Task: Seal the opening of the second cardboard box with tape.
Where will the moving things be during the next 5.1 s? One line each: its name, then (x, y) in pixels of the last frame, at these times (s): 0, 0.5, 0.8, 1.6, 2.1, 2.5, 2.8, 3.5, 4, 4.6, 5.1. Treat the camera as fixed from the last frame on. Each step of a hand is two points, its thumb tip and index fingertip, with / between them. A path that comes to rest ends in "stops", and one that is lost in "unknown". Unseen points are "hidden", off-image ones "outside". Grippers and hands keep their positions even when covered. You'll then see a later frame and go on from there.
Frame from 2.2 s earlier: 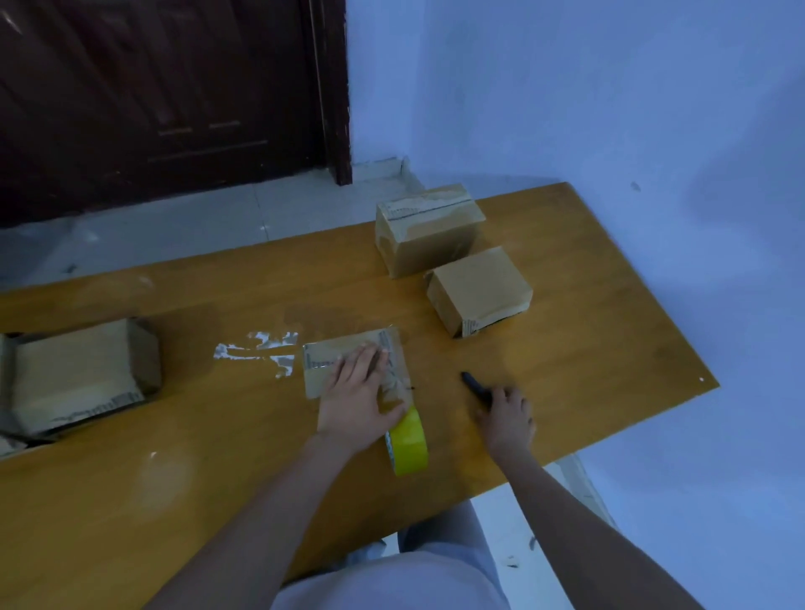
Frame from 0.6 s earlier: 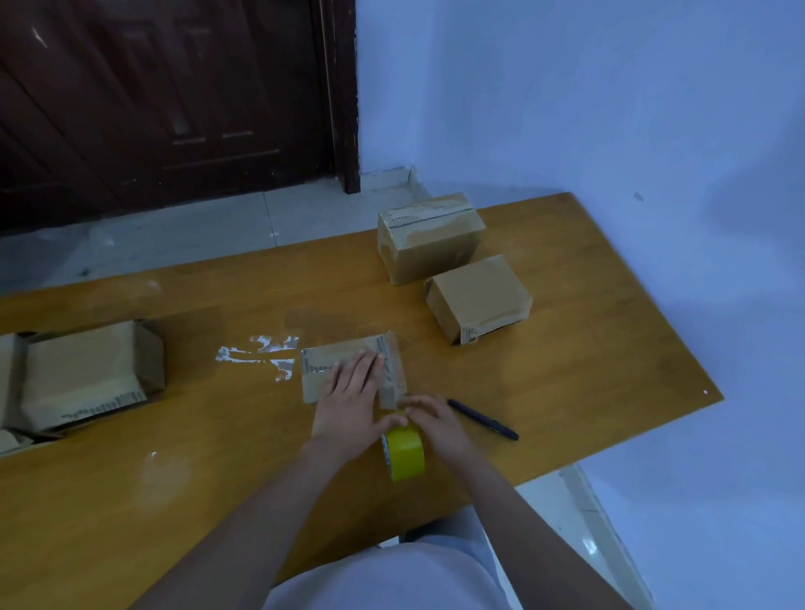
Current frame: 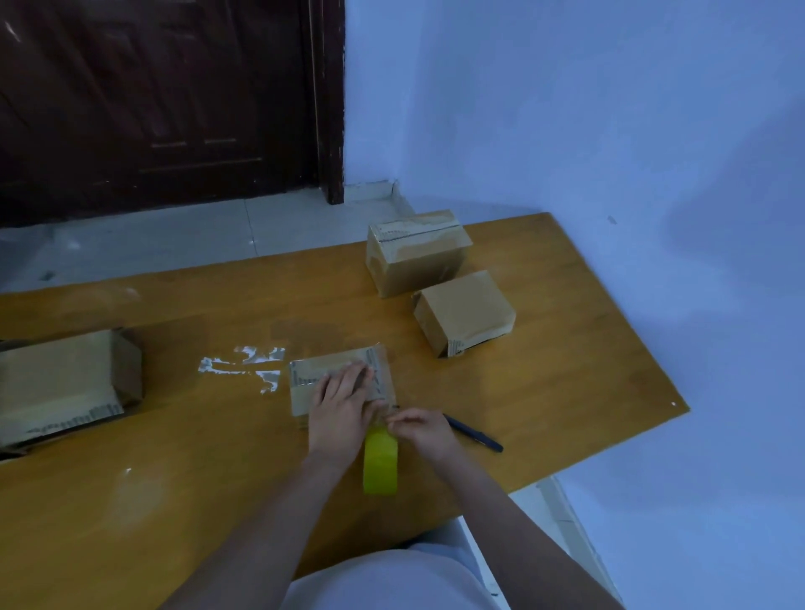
yellow tape roll: (380, 462) (420, 453) (436, 458) (431, 455) (431, 457) (430, 458) (430, 458) (431, 462) (430, 468) (427, 467) (423, 439)
left hand: (378, 401)/(365, 385) (369, 401)/(358, 374) (377, 391)/(363, 375) (383, 361)/(374, 350) (382, 361)/(373, 359) (388, 359)/(384, 365) (392, 362)/(387, 372) (370, 406)/(376, 403) (373, 417)/(370, 412) (364, 438)/(371, 402) (360, 365)/(349, 350)
right hand: (389, 427)/(384, 425) (433, 428)/(425, 423) (437, 426)/(432, 433) (429, 416)/(421, 424) (432, 419)/(424, 427) (431, 420)/(424, 427) (431, 419)/(425, 426) (432, 418)/(427, 430) (432, 424)/(425, 433) (427, 424)/(419, 433) (421, 407)/(419, 414)

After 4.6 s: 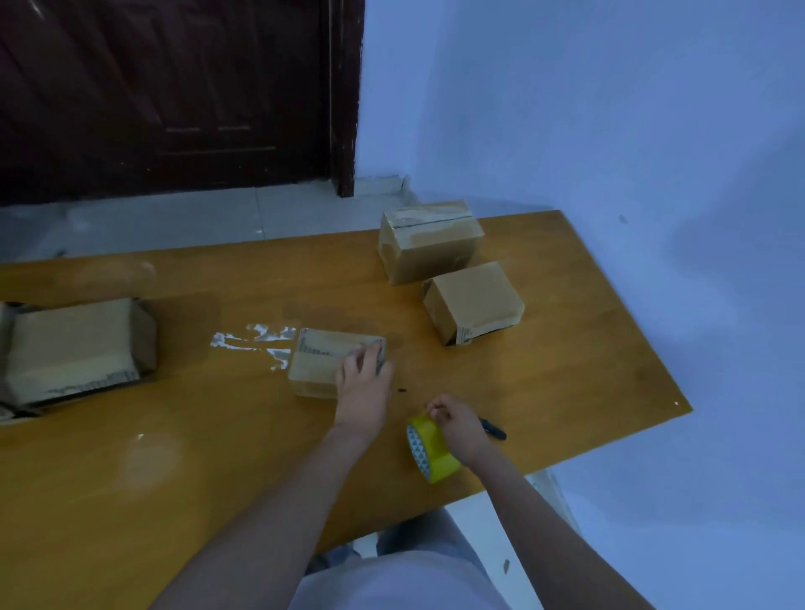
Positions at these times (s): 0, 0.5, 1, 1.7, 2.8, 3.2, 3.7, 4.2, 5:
small cardboard box: (337, 365) (334, 367) (329, 368) (334, 369) (347, 335) (343, 346) (362, 337) stops
yellow tape roll: (433, 448) (430, 421) (426, 402) (420, 402) (418, 395) (414, 391) (436, 345) (435, 256) (455, 275)
left hand: (372, 417)/(380, 383) (371, 344)/(361, 330) (302, 344)/(277, 334) (307, 359)/(295, 355) (324, 362)/(283, 309) (325, 377)/(308, 346) (382, 313)/(367, 312) (409, 220)/(408, 226) (257, 257)/(260, 260)
right hand: (434, 407)/(426, 415) (429, 390)/(427, 396) (414, 381)/(417, 379) (400, 372)/(406, 379) (412, 384)/(422, 392) (404, 371)/(407, 380) (427, 322)/(430, 326) (411, 206)/(401, 206) (407, 259)/(439, 263)

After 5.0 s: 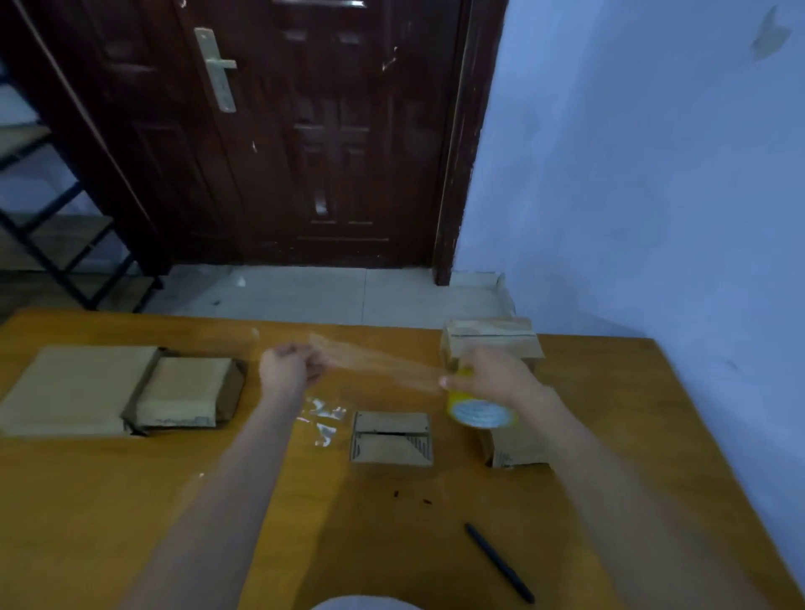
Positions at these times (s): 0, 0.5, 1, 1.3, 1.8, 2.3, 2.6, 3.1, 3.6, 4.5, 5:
small cardboard box: (391, 438) (391, 438) (391, 438) (391, 438) (391, 438) (391, 438) (391, 438) (391, 440) (392, 440) (378, 461) (375, 454)
yellow tape roll: (479, 401) (467, 433) (449, 416) (463, 432) (458, 433) (456, 438) (458, 437) (458, 444) (457, 450) (423, 525) (421, 531)
left hand: (315, 351)/(316, 353) (320, 412)/(331, 411) (344, 409)/(345, 417) (343, 423)/(347, 431) (337, 422)/(346, 431) (337, 427)/(343, 433) (337, 422)/(344, 431) (338, 421)/(344, 432) (344, 426)/(346, 438) (329, 409)/(323, 410) (414, 471)/(391, 441)
right hand: (436, 377)/(465, 386) (440, 415)/(467, 428) (458, 409)/(460, 417) (461, 419)/(466, 424) (450, 417)/(452, 428) (446, 415)/(446, 428) (450, 412)/(449, 426) (446, 420)/(444, 431) (445, 425)/(443, 429) (423, 505)/(429, 512) (411, 510)/(413, 538)

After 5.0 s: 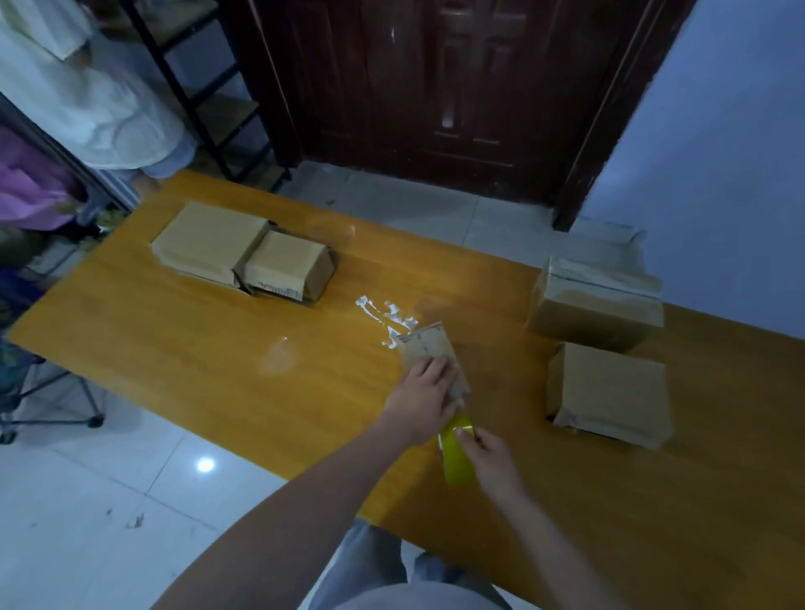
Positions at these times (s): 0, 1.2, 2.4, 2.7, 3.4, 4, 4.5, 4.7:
small cardboard box: (433, 367) (440, 370) (440, 369) (440, 369) (440, 368) (422, 379) (424, 412) (421, 415)
yellow tape roll: (458, 450) (473, 483) (473, 483) (473, 483) (468, 478) (508, 468) (521, 433) (516, 432)
left hand: (466, 395)/(452, 361) (487, 446)/(452, 364) (489, 445)/(452, 364) (489, 446)/(451, 364) (476, 409)/(452, 362) (461, 411)/(433, 379) (472, 388)/(433, 357) (517, 376)/(485, 371)
right hand: (453, 429)/(448, 453) (506, 440)/(511, 463) (488, 434)/(507, 462) (516, 430)/(520, 450) (462, 432)/(456, 440) (499, 435)/(490, 441) (525, 406)/(515, 410) (520, 393)/(510, 397)

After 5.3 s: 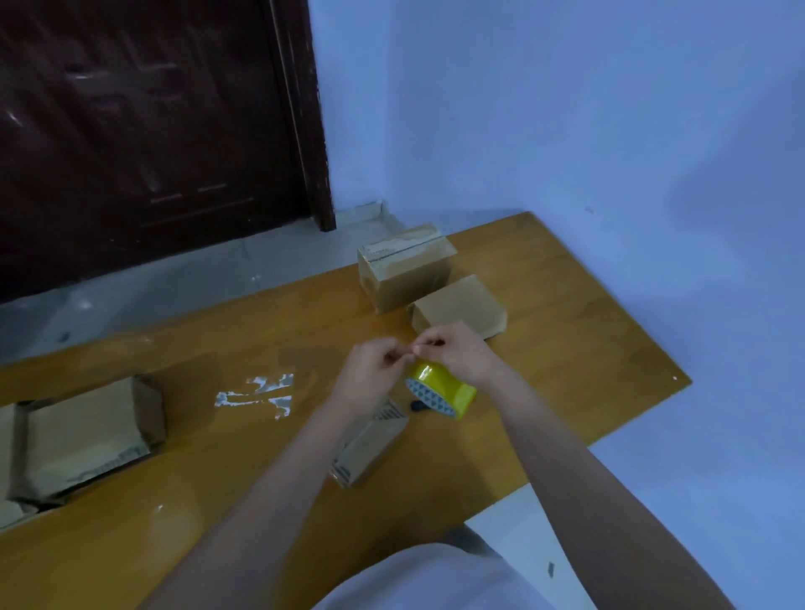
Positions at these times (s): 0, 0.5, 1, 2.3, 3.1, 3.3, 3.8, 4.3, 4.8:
small cardboard box: (369, 440) (369, 440) (369, 440) (371, 433) (337, 414) stops
yellow tape roll: (440, 387) (411, 375) (441, 435) (427, 442) (399, 476) (395, 480) (400, 485) stops
black utility knife: (425, 405) (425, 405) (425, 405) (425, 405) (425, 405) (425, 405) (439, 399) (434, 432) (444, 429)
left hand: (412, 355)/(405, 366) (369, 346)/(370, 355) (359, 369)/(363, 384) (349, 391)/(354, 396) (383, 428)/(373, 415) (388, 441)/(370, 415) (392, 449)/(369, 411) stops
right hand: (412, 345)/(408, 352) (421, 363)/(421, 372) (419, 412)/(441, 422) (412, 422)/(419, 423) (392, 455)/(396, 472) (390, 448)/(397, 472) (431, 408)/(440, 385) (432, 432)/(439, 435) (454, 428)/(452, 426)

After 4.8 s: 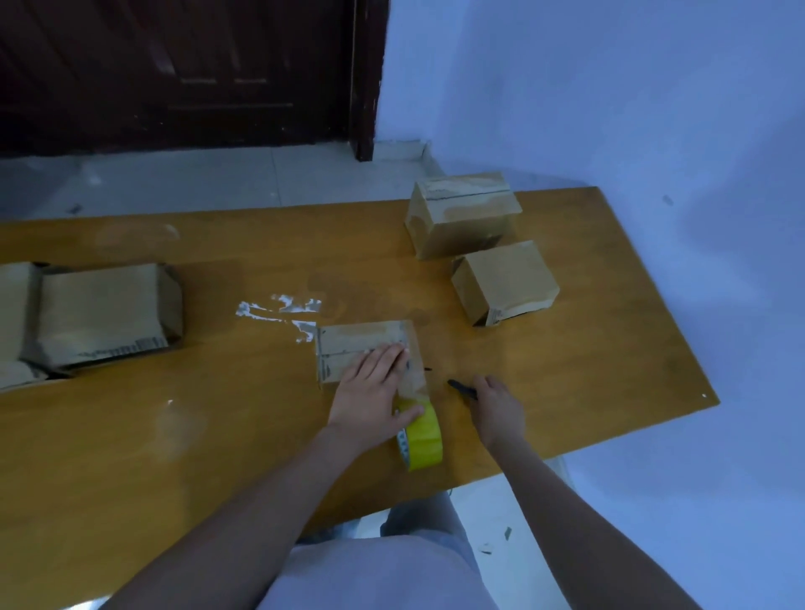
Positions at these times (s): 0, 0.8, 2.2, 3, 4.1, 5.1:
small cardboard box: (367, 353) (367, 353) (360, 349) (360, 349) (363, 352) (380, 317)
yellow tape roll: (420, 436) (418, 444) (449, 414) (448, 417) (425, 449) (426, 407)
left hand: (421, 402)/(396, 359) (403, 374)/(402, 355) (429, 339)/(413, 340) (390, 400)/(385, 393) (326, 344)/(293, 315) (339, 346)/(335, 326)
right hand: (478, 394)/(475, 391) (417, 413)/(408, 406) (456, 390)/(448, 381) (457, 390)/(448, 383) (418, 415)/(408, 412) (418, 372)/(406, 371)

